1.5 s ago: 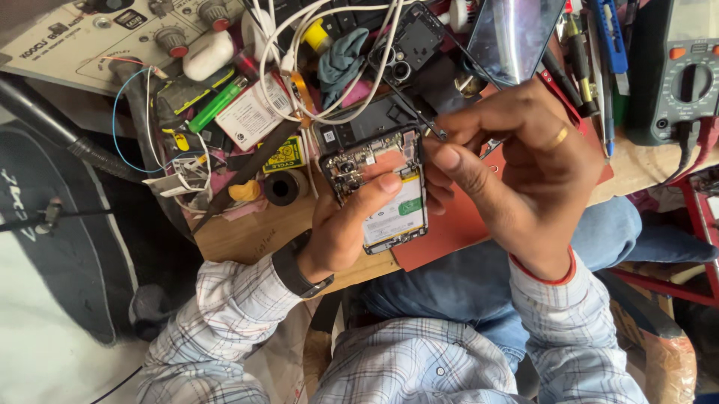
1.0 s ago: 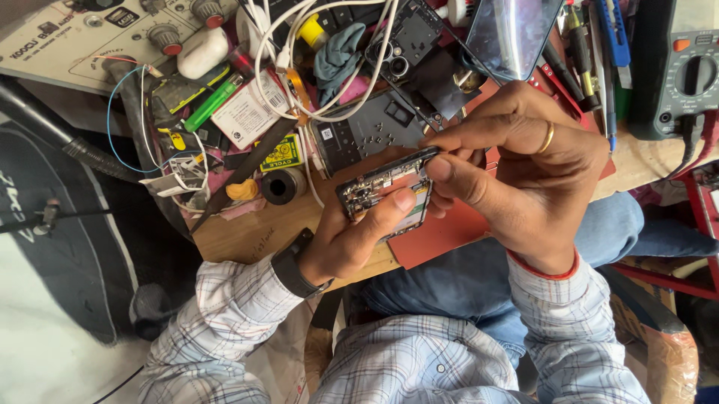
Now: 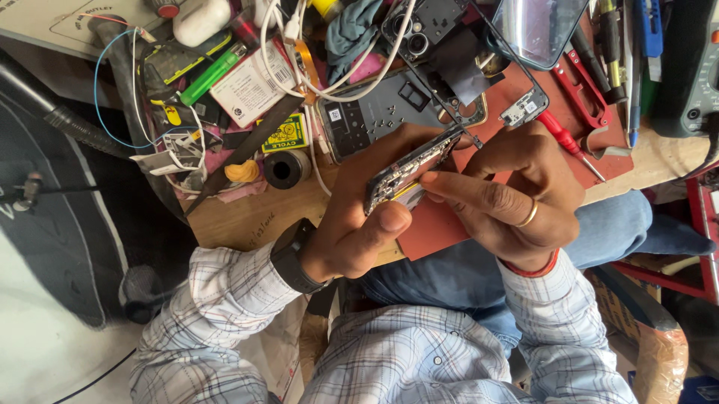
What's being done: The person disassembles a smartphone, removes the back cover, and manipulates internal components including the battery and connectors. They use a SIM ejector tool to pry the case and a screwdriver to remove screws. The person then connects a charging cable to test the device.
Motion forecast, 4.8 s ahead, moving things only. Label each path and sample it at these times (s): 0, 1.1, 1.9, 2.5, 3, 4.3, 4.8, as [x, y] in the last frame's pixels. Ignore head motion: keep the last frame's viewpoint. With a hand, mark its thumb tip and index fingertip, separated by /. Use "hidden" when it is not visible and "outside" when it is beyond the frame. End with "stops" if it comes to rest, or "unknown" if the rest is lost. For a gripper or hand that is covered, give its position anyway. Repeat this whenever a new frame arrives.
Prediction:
opened smartphone with exposed battery: [409, 174] [427, 181] [429, 186] [433, 199] [441, 207] [440, 211] [436, 198]
left hand: [394, 218]/[450, 145] [415, 236]/[459, 143] [416, 241]/[459, 152] [421, 259]/[462, 157] [414, 265]/[465, 165] [421, 289]/[466, 169] [424, 261]/[459, 163]
right hand: [431, 189]/[439, 174] [434, 197]/[449, 184] [435, 198]/[499, 152] [439, 208]/[453, 146] [441, 223]/[446, 157] [440, 227]/[459, 176] [445, 214]/[456, 152]

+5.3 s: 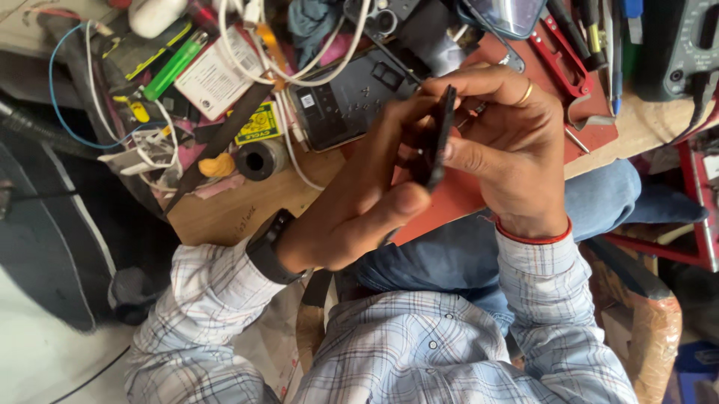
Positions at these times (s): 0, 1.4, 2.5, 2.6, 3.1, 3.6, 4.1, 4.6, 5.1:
opened smartphone with exposed battery: [436, 144] [392, 165] [403, 206] [412, 208] [415, 218] [418, 221] [417, 216] [416, 220] [421, 227]
left hand: [417, 201]/[436, 107] [363, 108]/[427, 126] [340, 250]/[484, 136] [346, 274]/[489, 142] [352, 296]/[486, 152] [362, 295]/[488, 152] [361, 284]/[485, 156] [356, 286]/[485, 151] [359, 287]/[471, 174]
right hand: [441, 152]/[448, 91] [424, 125]/[443, 102] [433, 205]/[452, 189] [436, 208]/[451, 192] [435, 208]/[449, 203] [445, 204]/[452, 197] [445, 206]/[451, 205] [434, 208]/[465, 194] [426, 233]/[453, 164]

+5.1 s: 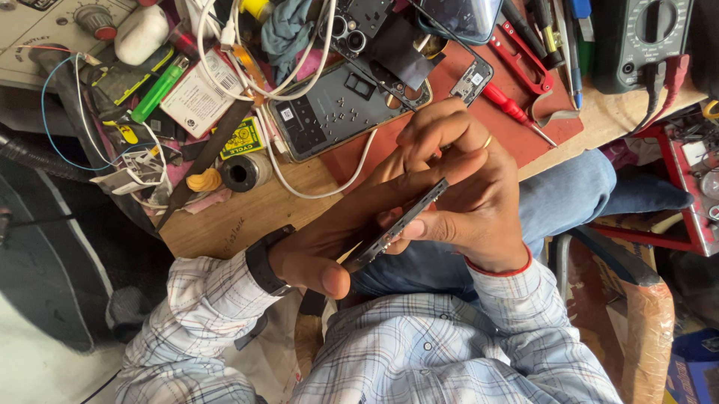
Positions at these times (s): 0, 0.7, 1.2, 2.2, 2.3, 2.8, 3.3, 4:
opened smartphone with exposed battery: [395, 224] [371, 205] [364, 181] [381, 173] [381, 173] [345, 166] [344, 172] [274, 152]
left hand: [331, 280]/[443, 172] [318, 186]/[429, 167] [301, 137]/[407, 149] [307, 130]/[415, 141] [306, 128]/[415, 143] [253, 133]/[380, 89] [255, 179]/[377, 127] [149, 125]/[302, 94]
right hand: [402, 230]/[423, 163] [407, 186]/[438, 151] [399, 149]/[418, 134] [413, 138]/[435, 89] [416, 141]/[437, 89] [413, 236]/[445, 155] [393, 247]/[401, 221] [435, 221]/[448, 184]

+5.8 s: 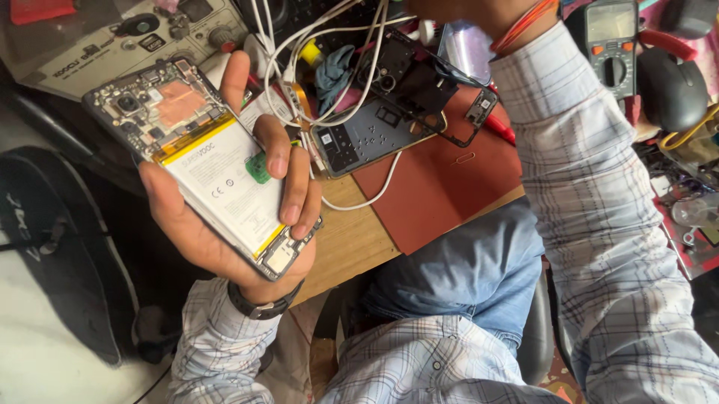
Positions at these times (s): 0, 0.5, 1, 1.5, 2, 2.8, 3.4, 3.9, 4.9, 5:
opened smartphone with exposed battery: [204, 166] [199, 170] [279, 162] [337, 90] [331, 93] [325, 99] [304, 113] [317, 114] [409, 117] [411, 117]
white charging cable: hidden hidden [481, 73] [488, 173] [516, 183] [528, 175] [519, 177] [518, 177] [523, 158] [523, 159]
left hand: [121, 171]/[246, 83] [118, 175]/[231, 80] [198, 126]/[327, 86] [365, 110]/[365, 60] [319, 90]/[347, 56] [346, 110]/[349, 66] [386, 144]/[299, 68] [408, 147]/[313, 75] [481, 186]/[391, 110] [481, 186]/[387, 101]

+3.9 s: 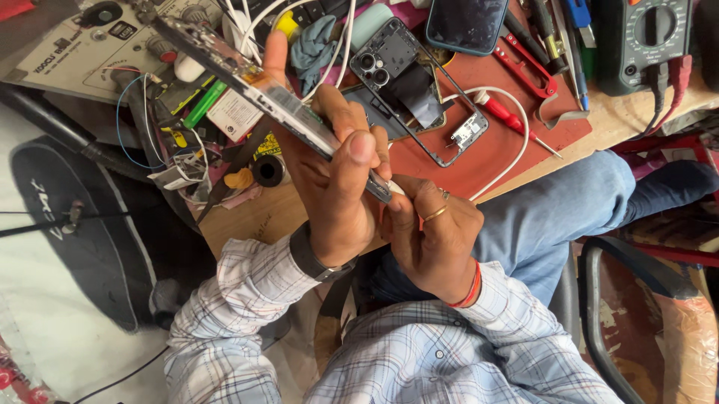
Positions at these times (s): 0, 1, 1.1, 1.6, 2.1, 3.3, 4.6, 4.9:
opened smartphone with exposed battery: [270, 101] [392, 95] [395, 95] [402, 92] [425, 101] [423, 104] stops
white charging cable: [511, 164] [526, 140] [527, 140] [526, 138] [532, 140] stops
left hand: [366, 136]/[273, 56] [465, 174]/[362, 91] [465, 174]/[358, 81] [449, 154]/[383, 91] [366, 98]/[385, 78] [372, 103]/[383, 92] [373, 107]/[381, 100] [377, 100]/[383, 101]
right hand: [392, 190]/[399, 186] [446, 197]/[464, 172] [448, 196]/[464, 167] [447, 193]/[464, 172] [461, 190]/[480, 169] [461, 190]/[478, 167] [455, 190]/[462, 168] [455, 185]/[460, 164]

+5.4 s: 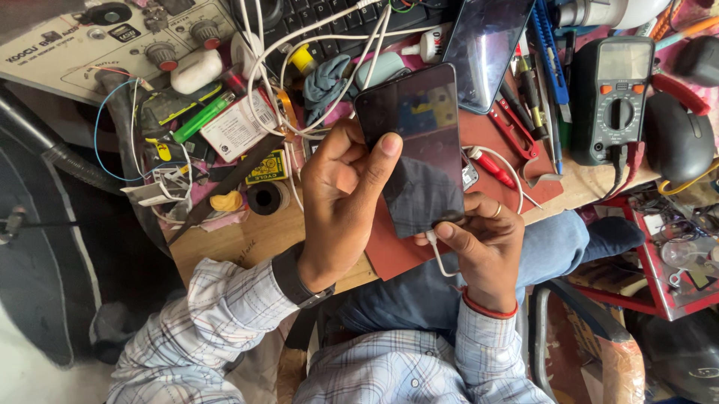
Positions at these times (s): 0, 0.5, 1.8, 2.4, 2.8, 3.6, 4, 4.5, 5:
left hand: [390, 144]/[390, 152] [390, 149]/[387, 150] [387, 150]/[388, 147] [387, 152]/[381, 156] [386, 152]/[380, 162] [386, 152]/[379, 162] [390, 159]/[385, 163] [392, 167]/[390, 160] [393, 171]/[391, 166]

